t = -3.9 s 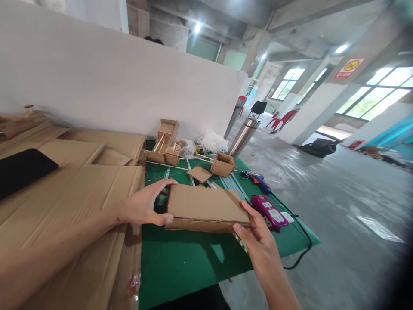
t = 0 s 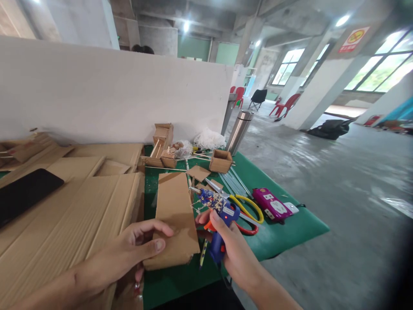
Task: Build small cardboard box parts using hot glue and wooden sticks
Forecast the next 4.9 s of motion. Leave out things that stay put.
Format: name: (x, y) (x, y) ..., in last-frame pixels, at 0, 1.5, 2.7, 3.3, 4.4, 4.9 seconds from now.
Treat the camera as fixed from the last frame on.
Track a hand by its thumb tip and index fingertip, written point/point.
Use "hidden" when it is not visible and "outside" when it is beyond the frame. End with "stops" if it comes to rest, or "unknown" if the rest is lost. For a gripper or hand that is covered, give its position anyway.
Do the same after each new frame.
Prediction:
blue hot glue gun: (221, 212) (208, 222) (205, 224) (205, 224) (208, 222) (211, 221)
right hand: (211, 211)/(202, 222) (191, 227)/(191, 224) (190, 227)/(188, 229) (191, 228)/(189, 227) (191, 225)/(193, 221) (195, 223)/(195, 218)

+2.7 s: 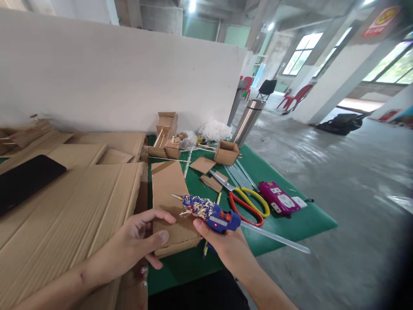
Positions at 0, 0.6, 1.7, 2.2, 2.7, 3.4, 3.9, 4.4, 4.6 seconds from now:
blue hot glue gun: (213, 215) (211, 215) (214, 213) (218, 212) (218, 212) (218, 212) (219, 215) (221, 289) (216, 280)
right hand: (195, 217)/(193, 219) (196, 218)/(194, 217) (196, 215)/(198, 212) (200, 214)/(199, 209) (201, 213)/(199, 209) (200, 215)/(199, 211) (201, 219)/(201, 213) (202, 285)/(209, 295) (200, 281)/(203, 288)

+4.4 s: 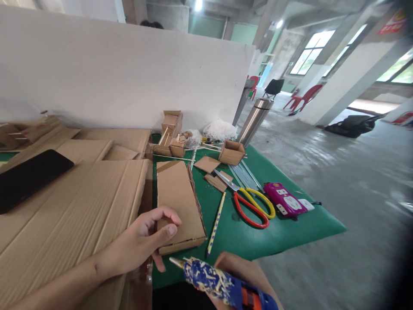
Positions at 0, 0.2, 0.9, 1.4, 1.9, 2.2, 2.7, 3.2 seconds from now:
blue hot glue gun: (226, 288) (221, 278) (211, 274) (211, 274) (213, 273) (215, 273) (218, 273) (221, 273)
right hand: (206, 282)/(213, 293) (204, 278)/(208, 285) (203, 275)/(209, 280) (204, 276)/(209, 282) (204, 274)/(209, 281) (205, 272)/(210, 281) (208, 270)/(210, 280) (213, 271)/(212, 281)

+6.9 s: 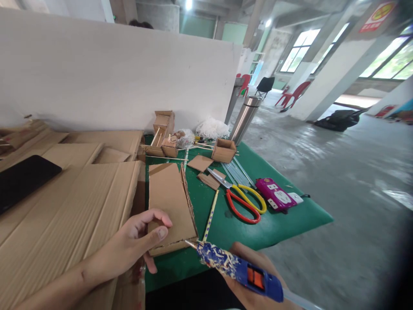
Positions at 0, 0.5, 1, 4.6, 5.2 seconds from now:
blue hot glue gun: hidden hidden (232, 270) (245, 267) (249, 267)

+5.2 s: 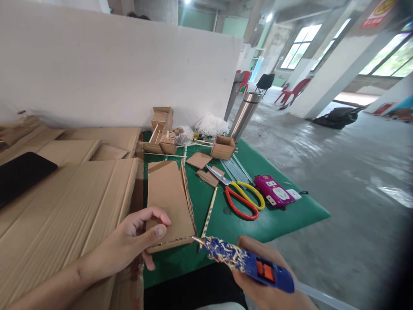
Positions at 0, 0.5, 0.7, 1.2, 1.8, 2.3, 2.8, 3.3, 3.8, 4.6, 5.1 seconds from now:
blue hot glue gun: (247, 263) (250, 263) (251, 263) (252, 263) (249, 258) (248, 256) (245, 242) (225, 220) stops
left hand: (170, 223)/(168, 227) (169, 223)/(168, 227) (169, 223)/(167, 226) (170, 224)/(168, 228) (169, 224)/(165, 228) (169, 225)/(165, 229) (170, 226)/(167, 230) (168, 227)/(164, 230) (168, 228)/(166, 231) (167, 232)/(167, 234) (168, 232)/(165, 235)
right hand: (233, 262)/(250, 275) (236, 264)/(243, 274) (237, 263)/(244, 274) (238, 262)/(244, 272) (237, 259)/(242, 270) (231, 254)/(243, 270) (223, 239)/(222, 241) (206, 224)/(204, 216) (206, 221)/(198, 213) (203, 222)/(196, 212) (204, 219)/(196, 211)

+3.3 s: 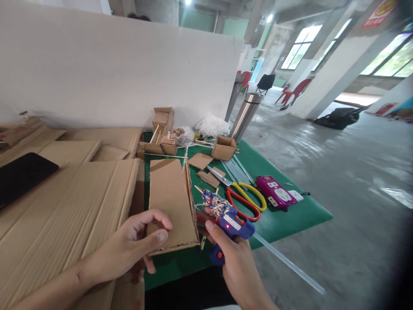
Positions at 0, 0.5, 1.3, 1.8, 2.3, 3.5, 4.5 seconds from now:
right hand: (208, 226)/(205, 218) (207, 223)/(199, 214) (205, 224)/(197, 214) stops

